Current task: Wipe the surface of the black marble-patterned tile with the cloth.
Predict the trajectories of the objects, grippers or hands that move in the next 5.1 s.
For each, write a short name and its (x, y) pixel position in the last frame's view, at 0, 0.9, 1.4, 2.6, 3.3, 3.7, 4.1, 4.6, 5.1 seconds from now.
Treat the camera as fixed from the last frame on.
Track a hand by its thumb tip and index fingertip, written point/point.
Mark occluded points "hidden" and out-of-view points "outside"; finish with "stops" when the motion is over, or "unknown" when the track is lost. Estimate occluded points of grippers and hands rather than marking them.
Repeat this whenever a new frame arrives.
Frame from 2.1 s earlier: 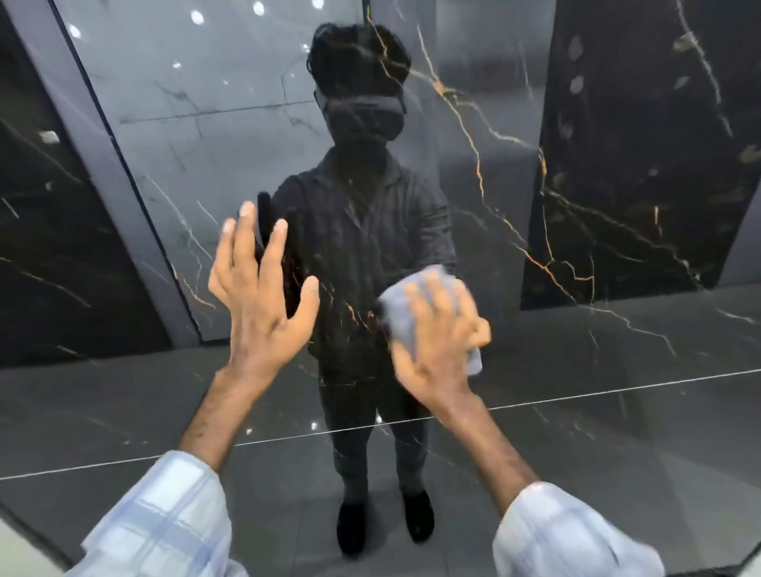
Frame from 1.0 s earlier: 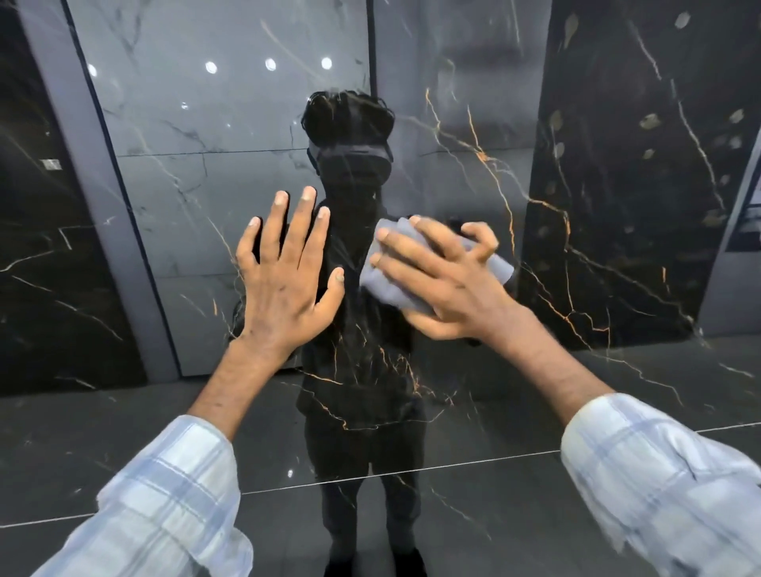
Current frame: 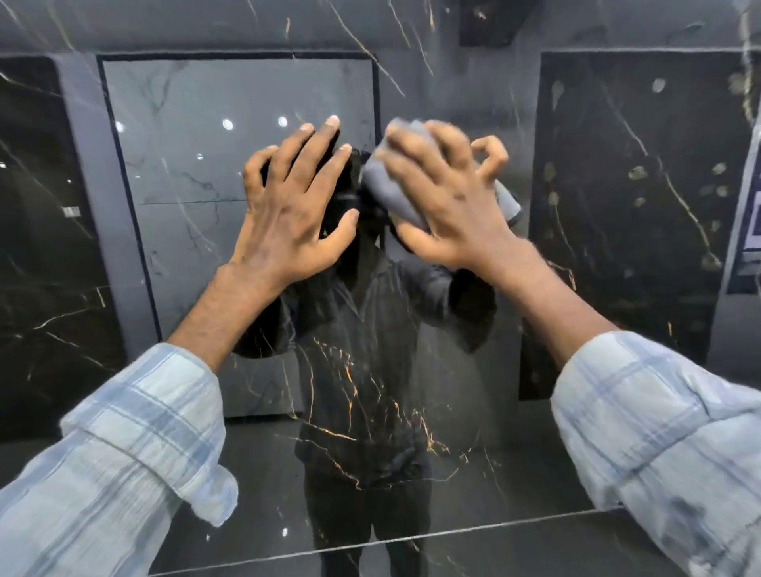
folded grey-blue cloth: (422, 178) (423, 11) outside outside outside (563, 35) (594, 69) (623, 115) (552, 239)
left hand: (347, 205)/(333, 140) (339, 88)/(318, 12) (352, 44)/outside (486, 81)/(466, 13) (488, 118)/(469, 44) (490, 120)/(472, 44) (490, 167)/(482, 94) (479, 246)/(470, 184) (479, 285)/(477, 230)
right hand: (405, 206)/(393, 144) (401, 50)/outside outside outside (529, 32)/outside (540, 73)/(531, 5) (564, 99)/(560, 36) (581, 140)/(608, 80) (535, 262)/(533, 211)

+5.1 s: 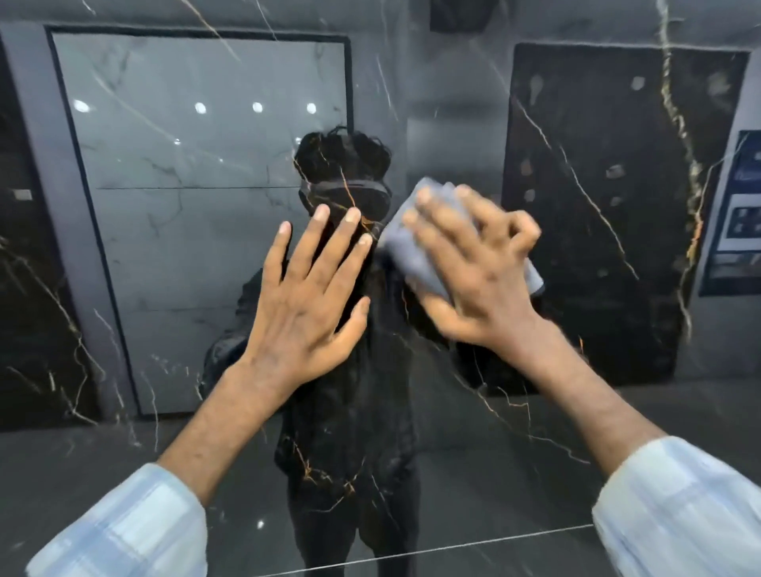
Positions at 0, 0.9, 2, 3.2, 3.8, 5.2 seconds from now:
folded grey-blue cloth: (440, 242) (454, 380) (456, 499) (568, 504) (651, 488) (616, 361)
left hand: (358, 293)/(351, 228) (359, 441)/(358, 373) (368, 454)/(357, 391) (393, 464)/(396, 414) (458, 454)/(462, 403) (483, 398)/(483, 348)
right hand: (423, 268)/(415, 208) (460, 382)/(451, 337) (455, 515)/(452, 470) (564, 482)/(602, 473) (627, 476)/(663, 456) (597, 374)/(621, 329)

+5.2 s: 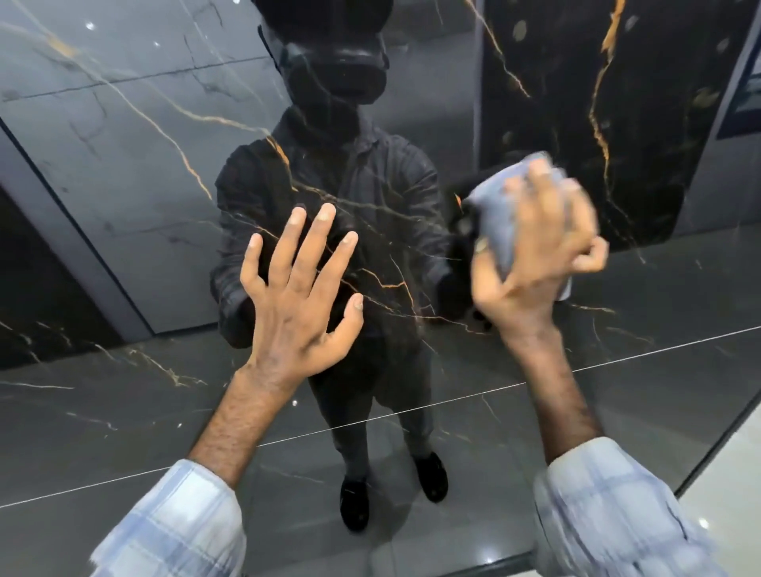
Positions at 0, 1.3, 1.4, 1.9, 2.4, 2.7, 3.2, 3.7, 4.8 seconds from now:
folded grey-blue cloth: (511, 220) (340, 76) (335, 124) outside outside hidden hidden hidden outside
left hand: (353, 284)/(341, 226) (210, 46)/outside (204, 41)/outside outside outside outside outside outside outside
right hand: (492, 239)/(517, 178) (336, 145)/(299, 48) (345, 161)/(275, 95) outside outside unknown

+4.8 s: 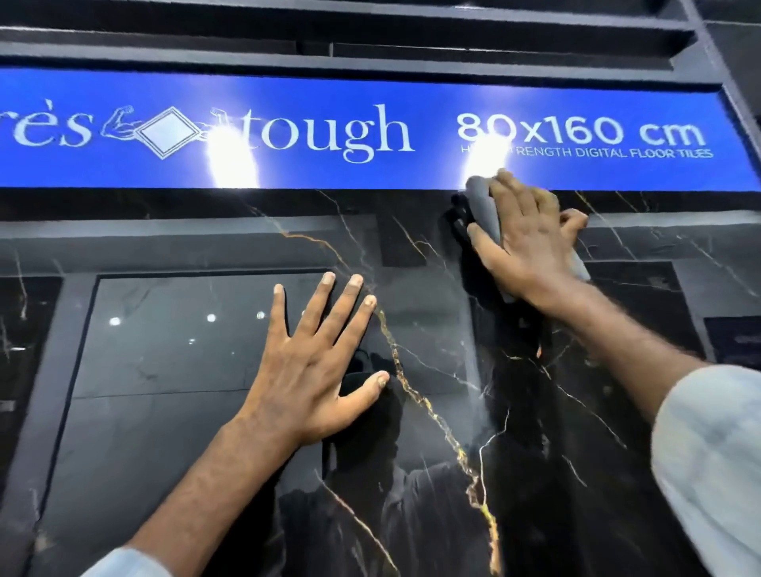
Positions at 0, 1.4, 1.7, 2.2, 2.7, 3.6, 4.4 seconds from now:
folded grey-blue cloth: (502, 228) (588, 508) outside outside outside outside outside
left hand: (378, 370)/(361, 296) (392, 571)/(381, 470) outside outside outside outside outside
right hand: (473, 226)/(488, 188) (548, 506)/(585, 449) outside/(625, 524) outside outside outside outside

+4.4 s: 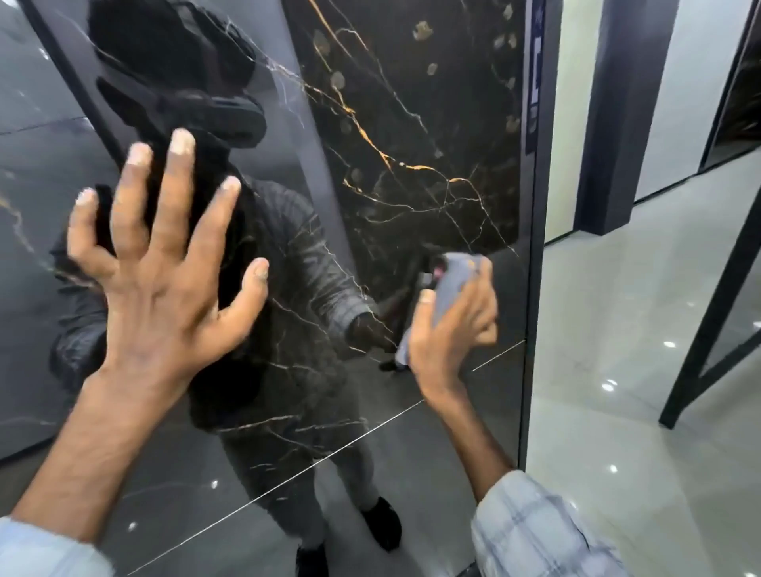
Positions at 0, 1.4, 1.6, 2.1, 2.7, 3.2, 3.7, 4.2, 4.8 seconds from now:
folded grey-blue cloth: (442, 297) (394, 190) (303, 217) (418, 90) outside outside outside outside outside
left hand: (251, 258)/(218, 184) (195, 187)/(166, 121) (197, 173)/(145, 87) (175, 140)/(144, 61) (152, 43)/outside outside outside outside outside
right hand: (428, 293)/(475, 271) (364, 193)/(415, 139) (298, 237)/(282, 169) (367, 88)/(424, 35) outside outside outside unknown

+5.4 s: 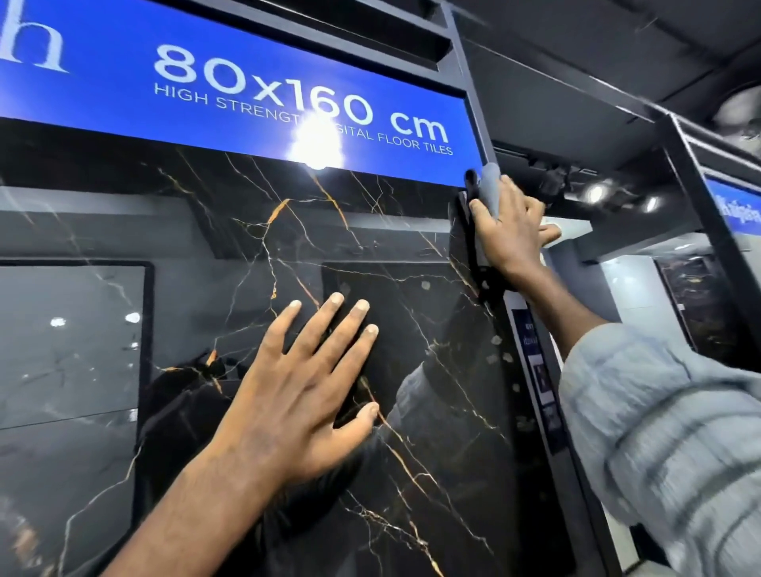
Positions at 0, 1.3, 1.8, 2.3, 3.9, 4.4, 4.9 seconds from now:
folded grey-blue cloth: (490, 205) (486, 496) (484, 373) outside hidden hidden outside
left hand: (366, 399)/(355, 325) outside/(407, 539) outside/(410, 539) outside/(408, 541) outside unknown
right hand: (472, 201)/(492, 179) (475, 509)/(488, 435) (466, 380)/(485, 334) outside unknown

